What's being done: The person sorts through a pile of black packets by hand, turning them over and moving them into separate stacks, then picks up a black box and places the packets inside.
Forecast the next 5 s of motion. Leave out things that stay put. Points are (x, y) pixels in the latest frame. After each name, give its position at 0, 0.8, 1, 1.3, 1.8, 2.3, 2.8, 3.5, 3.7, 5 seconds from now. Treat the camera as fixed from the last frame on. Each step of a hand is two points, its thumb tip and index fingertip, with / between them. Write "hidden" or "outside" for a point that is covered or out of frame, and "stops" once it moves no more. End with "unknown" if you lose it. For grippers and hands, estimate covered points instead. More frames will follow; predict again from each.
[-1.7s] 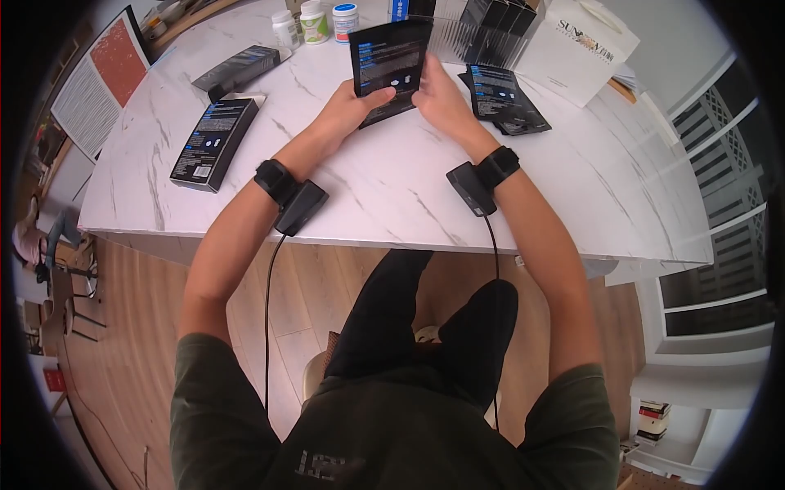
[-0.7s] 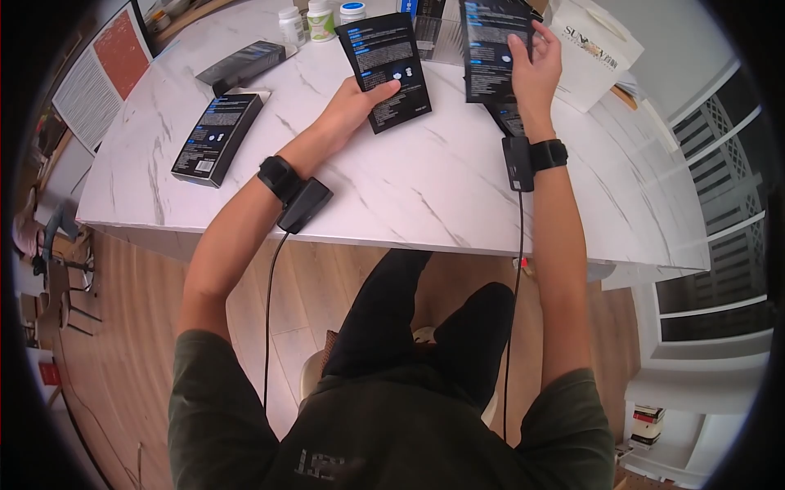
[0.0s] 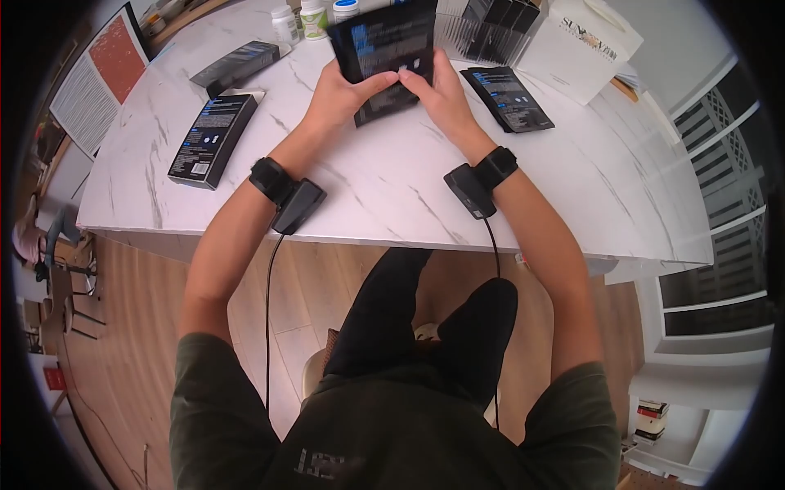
stack of black MEN packets: (385, 59) (406, 43) (397, 59) (394, 59) (380, 62) (388, 58) (402, 44) (395, 41) (399, 43) (400, 47)
left hand: (393, 75)/(385, 61) (387, 66)/(373, 46) (384, 68)/(380, 58) (386, 71)/(367, 57) (416, 111)/(393, 60) (380, 67)/(383, 65) (372, 59)/(388, 60) (371, 60)/(379, 57) stops
right hand: (403, 74)/(412, 48) (409, 67)/(417, 43) (404, 70)/(411, 52) (401, 78)/(407, 68) (374, 122)/(395, 49) (391, 90)/(420, 49) (424, 56)/(431, 45) (433, 53)/(440, 43) (432, 54)/(438, 44) (427, 58)/(434, 44)

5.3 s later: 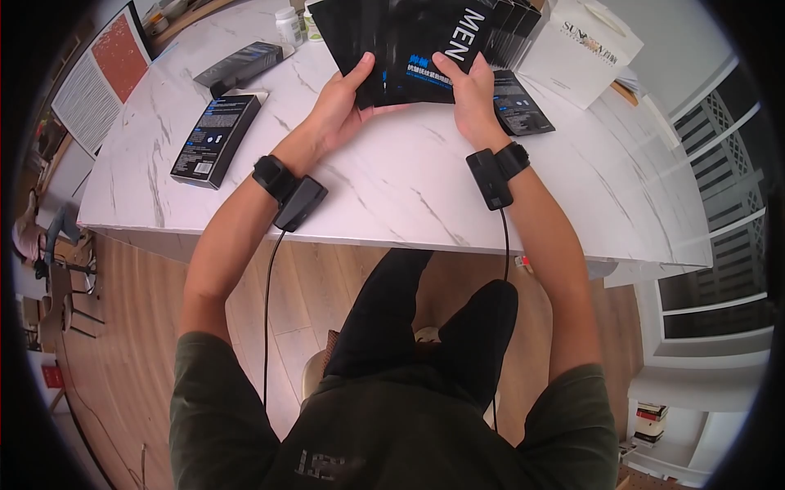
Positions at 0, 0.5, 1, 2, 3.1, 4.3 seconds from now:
stack of black MEN packets: (405, 49) (395, 45) (394, 43) (391, 40) (398, 73) (408, 56)
left hand: (370, 57)/(393, 63) (368, 55)/(371, 54) (367, 54)/(379, 54) (380, 66)/(377, 54) (401, 86)/(396, 75) (392, 71)/(366, 43)
right hand: (438, 56)/(444, 44) (438, 56)/(445, 47) (443, 55)/(453, 50) (446, 53)/(445, 53) (417, 72)/(420, 51) (412, 80)/(414, 59)

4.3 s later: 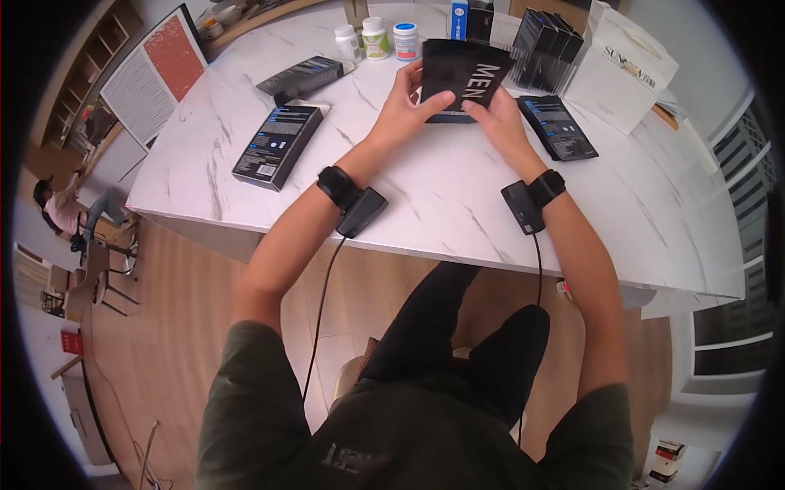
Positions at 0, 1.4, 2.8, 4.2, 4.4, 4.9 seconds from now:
stack of black MEN packets: (462, 81) (483, 65) (549, 60) (494, 53) (493, 53) (475, 61)
black MEN box: (300, 77) (346, 52) (480, 86) (481, 104) stops
left hand: (448, 95)/(423, 67) (323, 86)/(329, 24) (472, 137)/(466, 59) (467, 97)/(459, 64) (468, 94)/(459, 64) (472, 100)/(466, 62)
right hand: (466, 104)/(467, 84) (490, 90)/(493, 78) (539, 74)/(552, 77) (512, 71)/(541, 42) (514, 70)/(547, 39) (504, 77)/(505, 56)

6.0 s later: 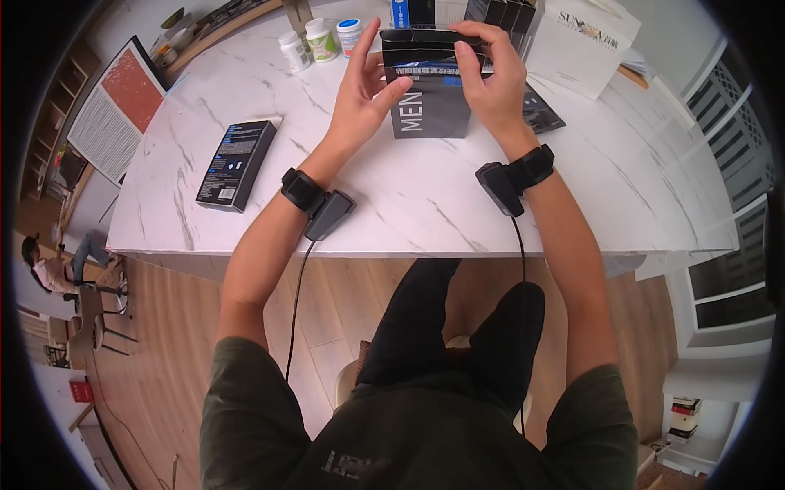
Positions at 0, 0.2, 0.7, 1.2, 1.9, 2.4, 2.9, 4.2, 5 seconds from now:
stack of black MEN packets: (540, 111) (540, 111) (540, 111) (540, 111) (540, 111) (540, 111) (540, 111) (510, 98) (410, 84)
black MEN box: (429, 93) (430, 93) (431, 92) (430, 92) (438, 84) (523, 6) outside (458, 24) (458, 24)
left hand: (411, 83)/(374, 25) (412, 83)/(383, 26) (411, 80)/(398, 38) (406, 79)/(394, 35) (398, 84)/(382, 52) (405, 122)/(391, 98) (405, 122)/(391, 99) (422, 130)/(417, 106) (415, 90)/(427, 83)
right hand: (462, 45)/(460, 33) (466, 44)/(457, 35) (455, 54)/(452, 45) (445, 57)/(440, 39) (462, 69)/(443, 35) outside outside (478, 110)/(509, 82) (412, 90)/(412, 52)

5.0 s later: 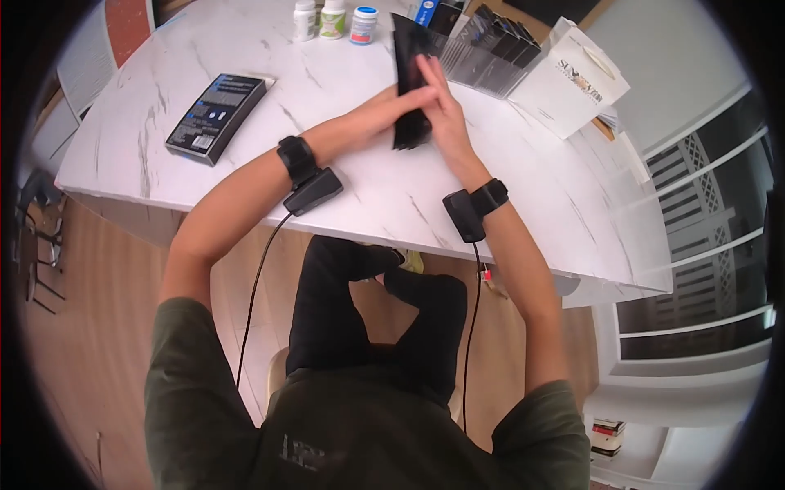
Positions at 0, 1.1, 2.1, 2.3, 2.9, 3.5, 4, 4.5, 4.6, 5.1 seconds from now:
stack of black MEN packets: (412, 83) (420, 86) (413, 74) (415, 69) (404, 67) (410, 57) (402, 61) (408, 68) stops
left hand: (432, 91)/(434, 88) (429, 100)/(419, 77) (421, 81)/(432, 88) (414, 72)/(426, 81) (419, 83)/(416, 74) (401, 59)/(403, 58) (408, 72)/(402, 65) (414, 69)/(413, 72) (407, 61)/(413, 71) (401, 60)/(397, 57)
right hand: (425, 90)/(433, 56) (440, 87)/(454, 71) (451, 86)/(446, 82) (468, 80)/(461, 81) (445, 91)/(444, 84) (454, 90)/(452, 83) (449, 92)/(449, 84) (449, 91)/(454, 85) (448, 93)/(455, 86) (466, 85)/(466, 82)

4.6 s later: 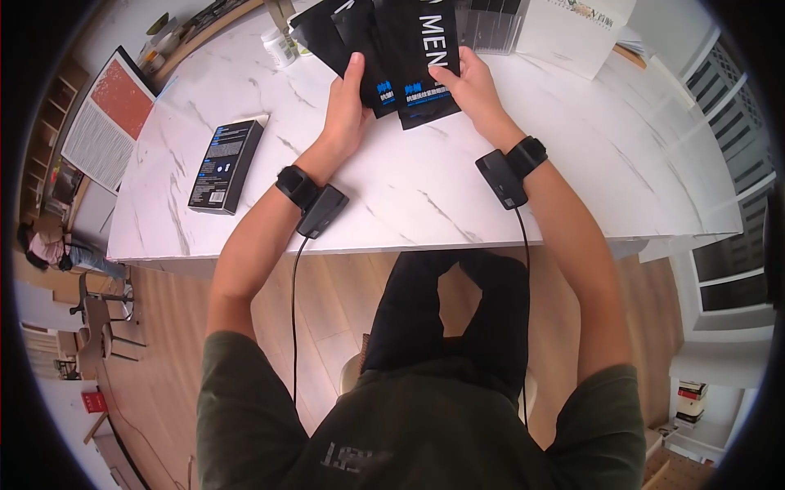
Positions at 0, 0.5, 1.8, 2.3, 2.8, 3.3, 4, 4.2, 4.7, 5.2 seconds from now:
stack of black MEN packets: (392, 56) (391, 51) (407, 51) (404, 48) (407, 58) (410, 87) (390, 62) (400, 70) stops
left hand: (365, 55)/(383, 61) (360, 57)/(361, 54) (367, 63)/(370, 60) (354, 55)/(378, 61) (414, 91)/(407, 84) (408, 84)/(402, 71) (407, 90)/(399, 76) (409, 87)/(391, 63) stops
right hand: (431, 69)/(438, 59) (446, 54)/(447, 50) (464, 41)/(461, 37) (458, 42)/(460, 40) (436, 48)/(442, 43) (427, 73)/(431, 47) (417, 82)/(422, 59) (415, 85)/(425, 55) stops

